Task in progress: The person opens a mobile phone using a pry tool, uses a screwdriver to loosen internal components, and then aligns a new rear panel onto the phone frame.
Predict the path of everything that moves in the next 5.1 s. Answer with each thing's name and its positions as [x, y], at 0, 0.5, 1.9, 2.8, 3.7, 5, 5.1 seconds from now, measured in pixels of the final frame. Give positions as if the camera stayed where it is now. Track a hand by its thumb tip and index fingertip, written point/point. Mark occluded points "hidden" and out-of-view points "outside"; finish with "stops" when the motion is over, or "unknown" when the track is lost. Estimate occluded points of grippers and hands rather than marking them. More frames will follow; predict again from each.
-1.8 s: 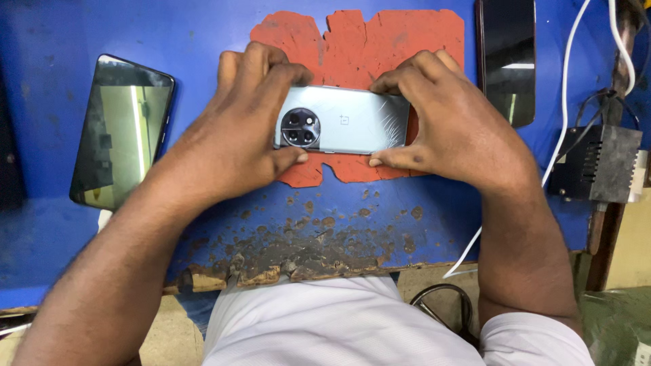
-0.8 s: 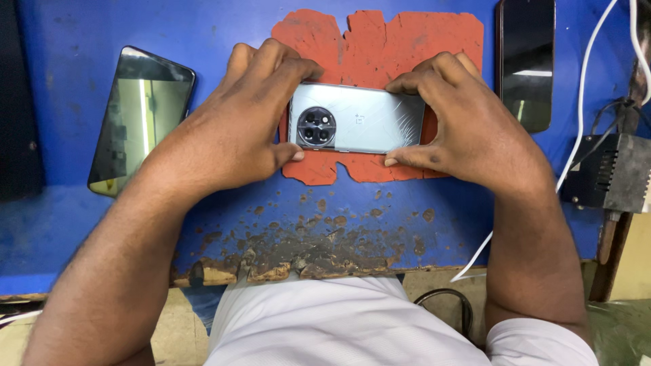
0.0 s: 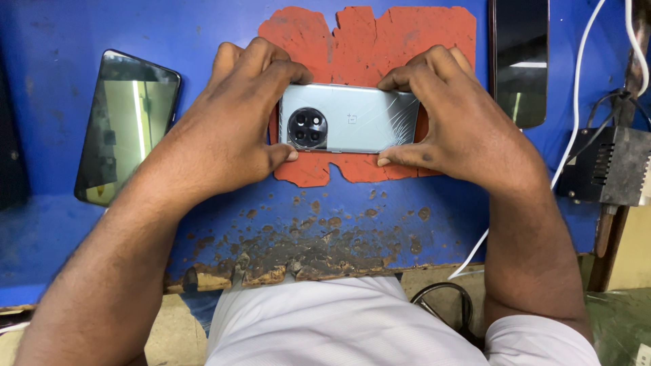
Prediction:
smartphone body: [348, 119] [350, 119] [354, 110] [355, 104] [364, 97] [365, 104] [365, 103]
light blue phone back panel: [348, 119] [350, 118] [357, 108] [358, 102] [367, 96] [368, 104] [367, 103]
left hand: [291, 160]/[304, 76] [294, 160]/[305, 78] [352, 149]/[355, 72] [357, 141]/[355, 66] [355, 138]/[363, 61] [361, 144]/[368, 67] [360, 144]/[368, 68]
right hand: [384, 164]/[389, 84] [384, 167]/[391, 84] [377, 149]/[380, 68] outside outside [422, 80]/[410, 55] [420, 91]/[408, 62]

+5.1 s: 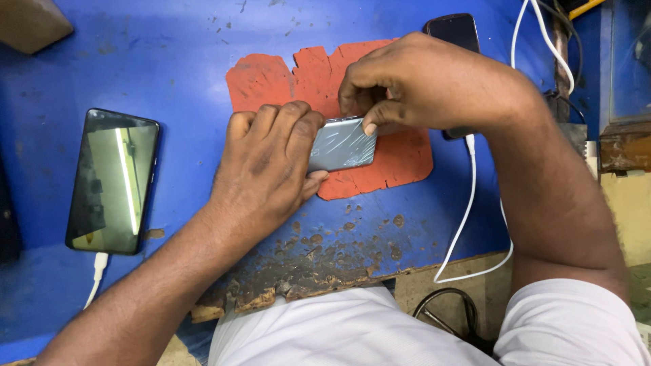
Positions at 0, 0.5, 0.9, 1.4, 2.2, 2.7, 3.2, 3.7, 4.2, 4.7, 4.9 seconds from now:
smartphone body: [323, 145] [321, 147] [318, 148] [316, 149] [333, 147] [346, 144] [344, 140] stops
light blue phone back panel: [325, 145] [323, 146] [320, 147] [318, 148] [335, 146] [348, 141] [346, 138] [347, 135] stops
clear plastic pry sheet: hidden [414, 149] [419, 160] [415, 170] [406, 166] [394, 165] [404, 178] [388, 194] [397, 189] [384, 198] [388, 188]
left hand: [326, 181]/[320, 117] [324, 180]/[316, 116] [324, 182]/[314, 115] [329, 185]/[314, 112] [334, 183]/[325, 111] [343, 180]/[335, 109] [343, 176]/[330, 105] [346, 176]/[328, 103] [348, 176]/[326, 100] [346, 175]/[325, 96] [339, 177]/[325, 94]
right hand: [370, 129]/[355, 106] [378, 137]/[349, 96] [383, 139]/[352, 93] [381, 161]/[353, 111] [368, 139]/[361, 110] [376, 156]/[353, 106] [376, 162]/[362, 96] [365, 169]/[367, 104] [370, 153]/[379, 93] [356, 173]/[362, 104] [363, 167]/[366, 110]

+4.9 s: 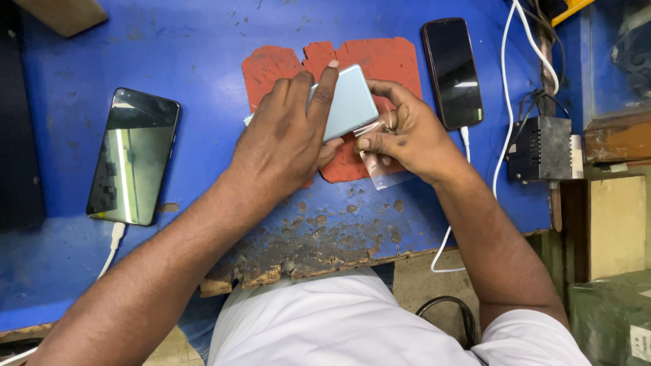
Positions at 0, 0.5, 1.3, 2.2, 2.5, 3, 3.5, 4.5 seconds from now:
smartphone body: [342, 106] [358, 83] [354, 94] [372, 91] stops
light blue phone back panel: [343, 104] [358, 80] [346, 92] [369, 92] [369, 94] [370, 98] hidden hidden
clear plastic pry sheet: [382, 163] [414, 133] [396, 158] [379, 169] [371, 169] [363, 172] [358, 173] [379, 174]
left hand: [337, 148]/[328, 65] [364, 127]/[359, 29] [347, 110]/[351, 66] [353, 52]/[356, 36] [350, 51]/[354, 41] [345, 61]/[351, 48] [359, 69]/[345, 53] [361, 61]/[332, 64]
right hand: [359, 141]/[364, 90] [401, 96]/[417, 52] [374, 121]/[381, 58] [366, 128]/[377, 60] [362, 126]/[371, 57] [352, 129]/[369, 66] [354, 130]/[364, 81] [375, 142]/[387, 94]

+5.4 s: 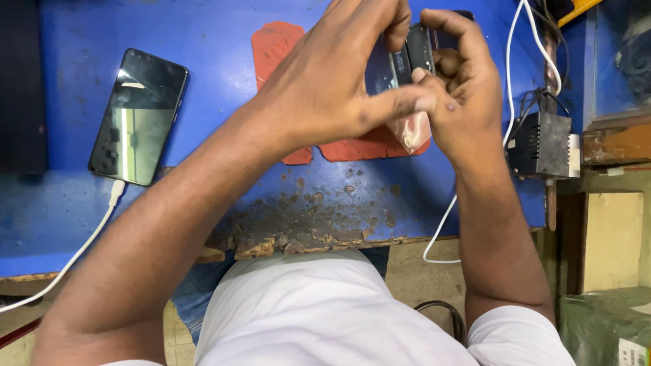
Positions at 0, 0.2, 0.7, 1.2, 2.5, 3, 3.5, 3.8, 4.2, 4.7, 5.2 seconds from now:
smartphone body: [409, 59] [401, 76] [374, 90] [365, 98] [363, 103] [328, 114] [312, 131] [315, 139] [315, 139] [320, 148] [339, 169]
light blue phone back panel: [378, 69] [371, 78] [314, 56] [251, 83] [227, 95] [223, 26] [254, 15] [242, 21] [244, 38] stops
clear plastic pry sheet: [412, 132] [413, 131] [422, 131] hidden [401, 116] stops
left hand: [425, 105]/[387, 39] [395, 120]/[389, 38] [342, 108]/[332, 23] [234, 127]/[212, 31] [206, 134]/[164, 62] [207, 72]/outside [226, 46]/[200, 15] [209, 44]/[180, 20] [272, 177]/[257, 118] [282, 184]/[273, 114] [284, 191]/[277, 133]
right hand: [418, 73]/[431, 22] [422, 84]/[429, 25] [422, 94]/[426, 44] [390, 128]/[406, 62] [387, 139]/[401, 73] [357, 150]/[365, 86] [346, 171]/[344, 102] [360, 166]/[358, 95] [408, 110]/[413, 90] [396, 131]/[402, 90] [401, 167]/[415, 132]

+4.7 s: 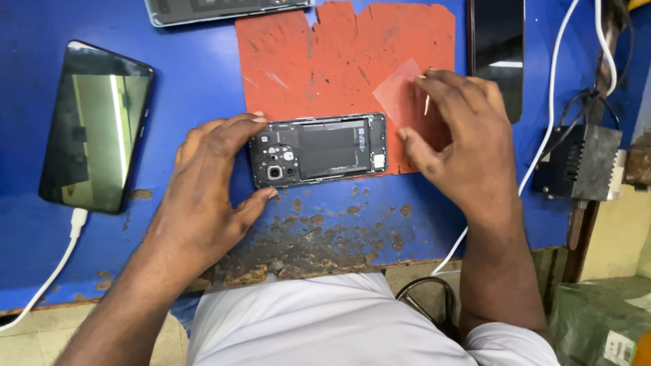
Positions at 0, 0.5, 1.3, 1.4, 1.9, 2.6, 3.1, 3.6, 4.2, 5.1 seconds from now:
smartphone body: [318, 149] [339, 168] [344, 122] [344, 122] [344, 122] [344, 122] [344, 122] [315, 138] [315, 134] [335, 113]
red electric rotary tool with metal rod: hidden hidden hidden hidden outside [419, 196] [485, 123] [458, 143] [450, 141] [432, 209]
left hand: [272, 197]/[258, 120] [275, 205]/[264, 143] outside outside outside [322, 238]/[311, 213] [358, 130]/[361, 110] [324, 164]/[340, 127] [329, 163]/[339, 132] [360, 143]/[357, 133]
right hand: [411, 129]/[425, 80] [412, 165]/[433, 127] [434, 108]/[425, 84] [420, 106]/[412, 86] [408, 122]/[401, 103] [418, 214]/[404, 144] [462, 129]/[479, 96] [443, 149]/[455, 113] [434, 149]/[448, 111] [408, 231]/[408, 180]

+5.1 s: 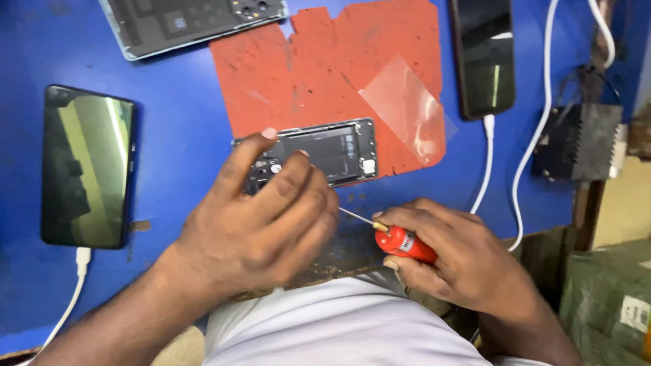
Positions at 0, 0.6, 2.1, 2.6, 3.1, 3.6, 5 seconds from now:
red electric rotary tool with metal rod: [409, 245] [399, 282] [395, 206] [397, 208] [416, 203] [409, 205] [418, 203]
left hand: [327, 201]/[323, 191] [287, 229]/[287, 238] [190, 219]/[188, 210] [196, 226]/[201, 215] [220, 216]/[221, 205] [256, 212]/[220, 141] [276, 210]/[233, 147]
right hand: [386, 266]/[385, 217] [383, 302]/[377, 256] [408, 235]/[390, 126] [397, 238]/[399, 127] [416, 232]/[424, 127] [412, 238]/[414, 132] [431, 212]/[418, 130]

